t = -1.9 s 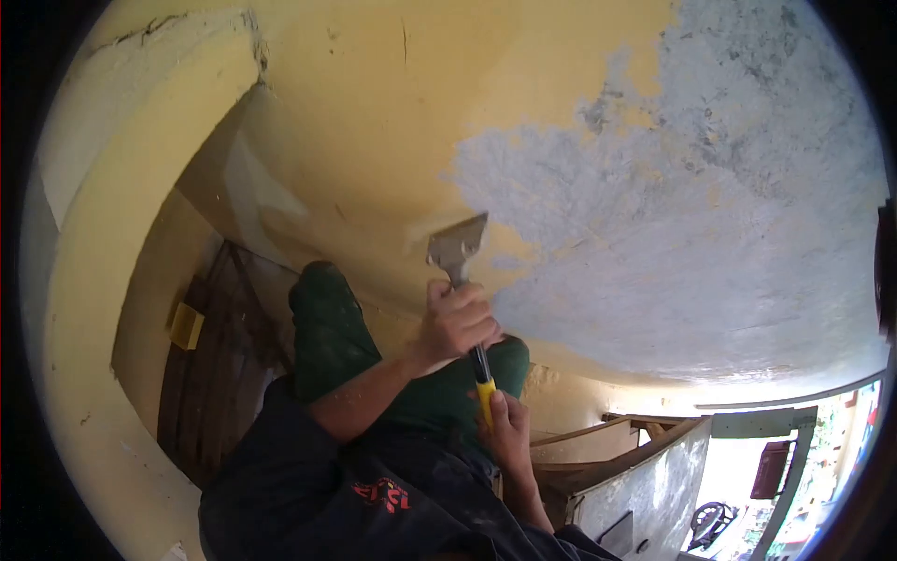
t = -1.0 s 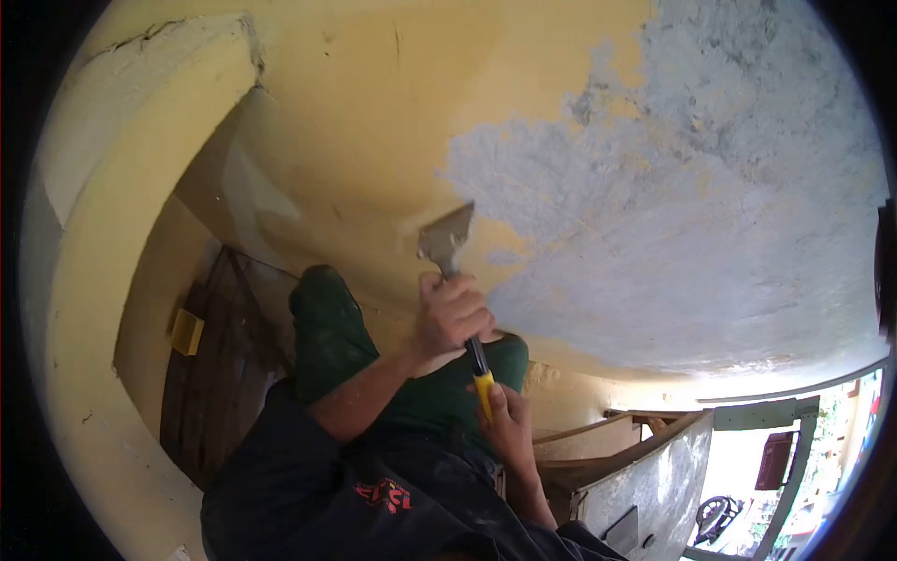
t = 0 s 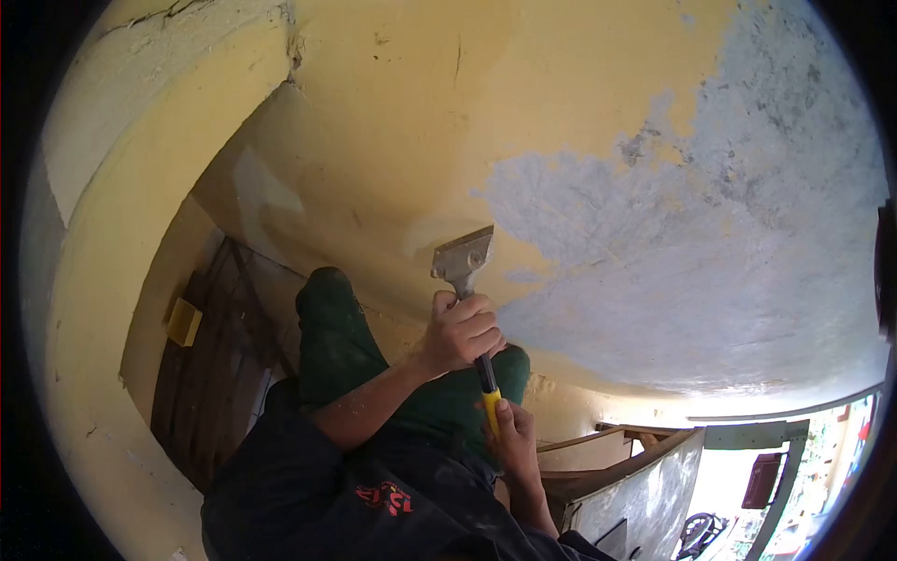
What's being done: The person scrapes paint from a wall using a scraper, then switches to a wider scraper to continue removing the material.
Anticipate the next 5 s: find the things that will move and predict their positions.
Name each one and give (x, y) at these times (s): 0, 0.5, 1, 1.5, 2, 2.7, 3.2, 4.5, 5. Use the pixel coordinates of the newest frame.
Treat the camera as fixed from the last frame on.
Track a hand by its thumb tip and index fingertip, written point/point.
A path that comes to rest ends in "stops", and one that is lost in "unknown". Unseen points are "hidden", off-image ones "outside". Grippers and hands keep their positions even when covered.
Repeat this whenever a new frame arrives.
paint scraper with yellow and black handle: (479, 348) (471, 340) (468, 336) (449, 371) (443, 382) (428, 350) (399, 280) (389, 301) (380, 296)
left hand: (496, 331)/(482, 340) (491, 326)/(475, 336) (490, 321)/(476, 332) (466, 344)/(454, 356) (474, 371)/(455, 373) (391, 427)/(380, 380) (132, 501)/(146, 421) (214, 474)/(235, 436) (184, 457)/(213, 419)
right hand: (503, 397)/(475, 407) (497, 393)/(471, 400) (492, 390)/(465, 396) (485, 430)/(484, 410) (474, 391)/(490, 356) (400, 349)/(411, 314) (377, 214)/(398, 250) (390, 235)/(406, 260) (387, 237)/(403, 259)

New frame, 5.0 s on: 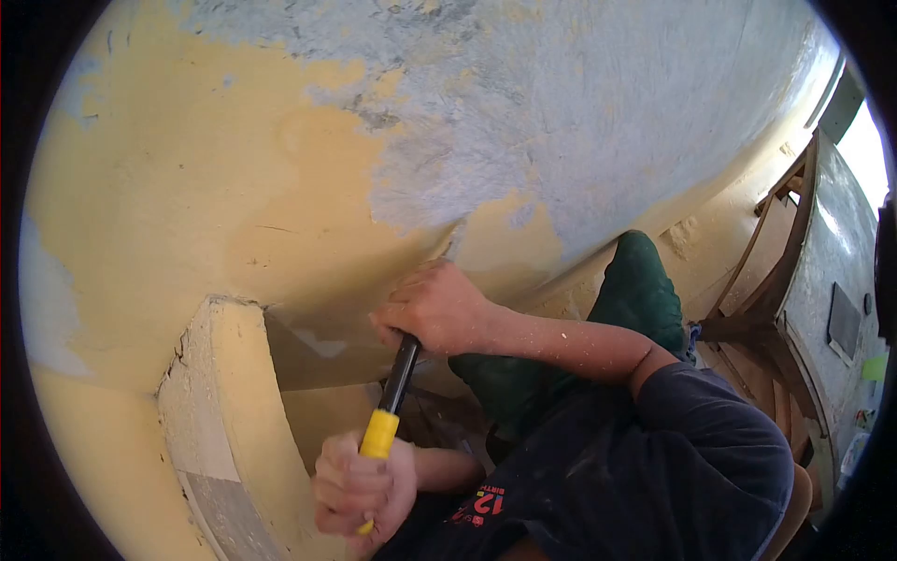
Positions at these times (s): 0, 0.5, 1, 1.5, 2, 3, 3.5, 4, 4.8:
paint scraper with yellow and black handle: (402, 365) (410, 352) (414, 363) (416, 374) (418, 358) (418, 375) (423, 360) (430, 351) (432, 374)
left hand: (348, 531)/(361, 504) (352, 513)/(364, 487) (384, 557)/(389, 525) (388, 547)/(398, 520) (370, 533)/(387, 508) outside/(383, 535) (386, 546)/(397, 518) (390, 540)/(404, 515) (407, 558)/(415, 526)
right hand: (389, 321)/(413, 319) (400, 307)/(419, 308) (392, 337)/(412, 334) (394, 327)/(417, 327) (402, 318)/(423, 318) (403, 330)/(426, 327) (409, 321)/(423, 316) (412, 320)/(426, 314) (417, 331)/(431, 326)

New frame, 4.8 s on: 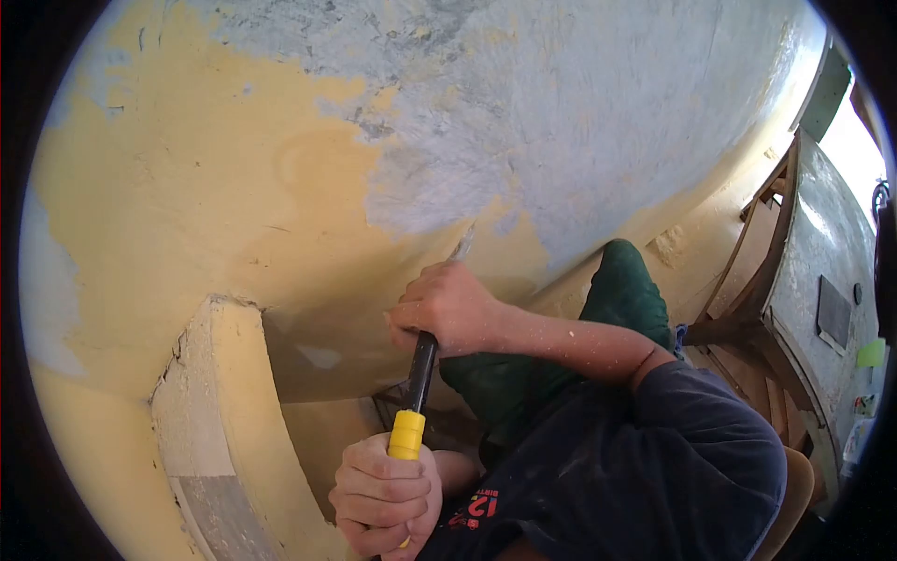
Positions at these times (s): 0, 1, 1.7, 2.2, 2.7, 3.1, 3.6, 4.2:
paint scraper with yellow and black handle: (422, 365) (427, 342) (444, 335) (438, 358) (444, 329) (440, 344) (445, 331) (448, 327)
left hand: (399, 540)/(407, 510) (407, 532)/(414, 499) (426, 506)/(432, 479) (424, 558)/(433, 522) (424, 517)/(428, 482) (422, 553)/(429, 509) (428, 524)/(429, 484) (421, 510)/(427, 475)
right hand: (408, 329)/(421, 324) (411, 321)/(426, 319) (427, 312)/(441, 308) (424, 322)/(438, 320) (430, 293)/(444, 292) (424, 313)/(434, 307) (428, 290)/(444, 291) (433, 290)/(445, 290)

